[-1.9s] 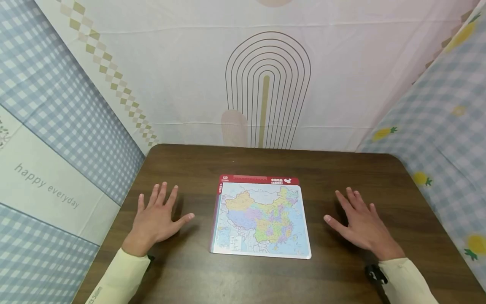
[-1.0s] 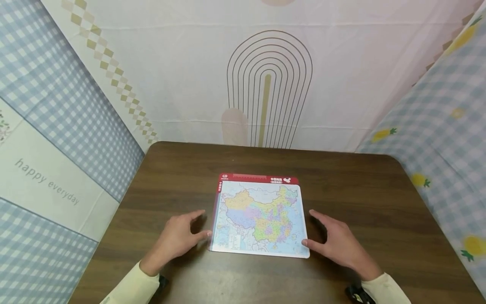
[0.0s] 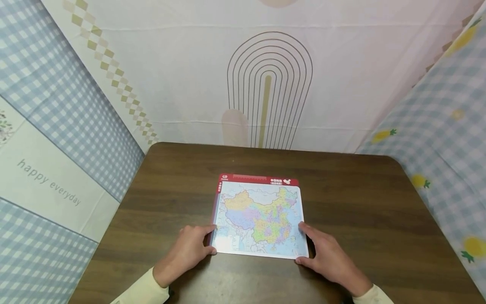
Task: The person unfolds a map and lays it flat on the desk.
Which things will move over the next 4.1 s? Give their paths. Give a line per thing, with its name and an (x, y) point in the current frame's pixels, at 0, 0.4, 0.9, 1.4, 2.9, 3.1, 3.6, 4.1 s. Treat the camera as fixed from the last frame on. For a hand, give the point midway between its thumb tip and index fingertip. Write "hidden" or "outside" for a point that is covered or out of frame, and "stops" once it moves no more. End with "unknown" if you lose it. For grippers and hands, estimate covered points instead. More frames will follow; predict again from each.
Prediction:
folding map of China with red border: (259, 216) (260, 215) (256, 212) (254, 210) (247, 204) stops
left hand: (219, 239) (220, 241) (219, 243) (222, 255) (236, 259) (234, 251) (204, 200) (199, 196)
right hand: (299, 241) (300, 239) (299, 231) (300, 222) (295, 198) (293, 199) (267, 233) (251, 252)

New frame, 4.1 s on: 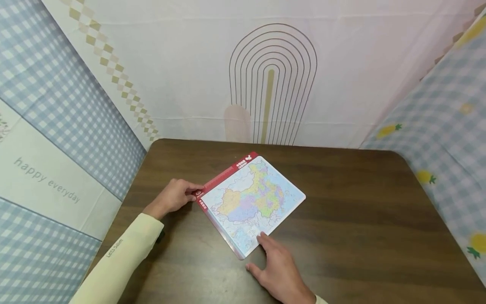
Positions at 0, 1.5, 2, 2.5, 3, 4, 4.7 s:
folding map of China with red border: (250, 202) (251, 198) (255, 197) (254, 195) stops
left hand: (202, 193) (205, 199) (210, 207) (213, 217) (218, 224) stops
right hand: (255, 249) (262, 242) (271, 238) (281, 233) (288, 225) (281, 222) (242, 221)

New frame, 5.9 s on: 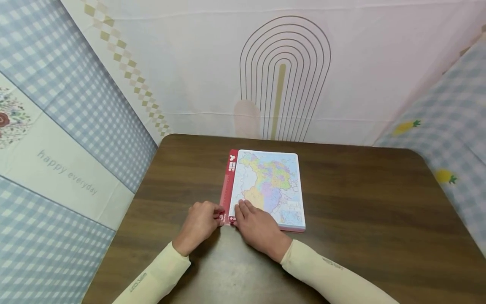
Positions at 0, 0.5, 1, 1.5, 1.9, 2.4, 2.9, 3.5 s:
folding map of China with red border: (263, 189) (264, 188) (263, 188) (264, 185) (268, 184) (287, 182) (310, 189) (319, 202)
left hand: (226, 217) (227, 218) (226, 218) (224, 218) (215, 218) (200, 218) stops
right hand: (238, 215) (267, 216) (278, 218) (298, 202) (322, 196) (364, 196) (419, 228) (436, 263)

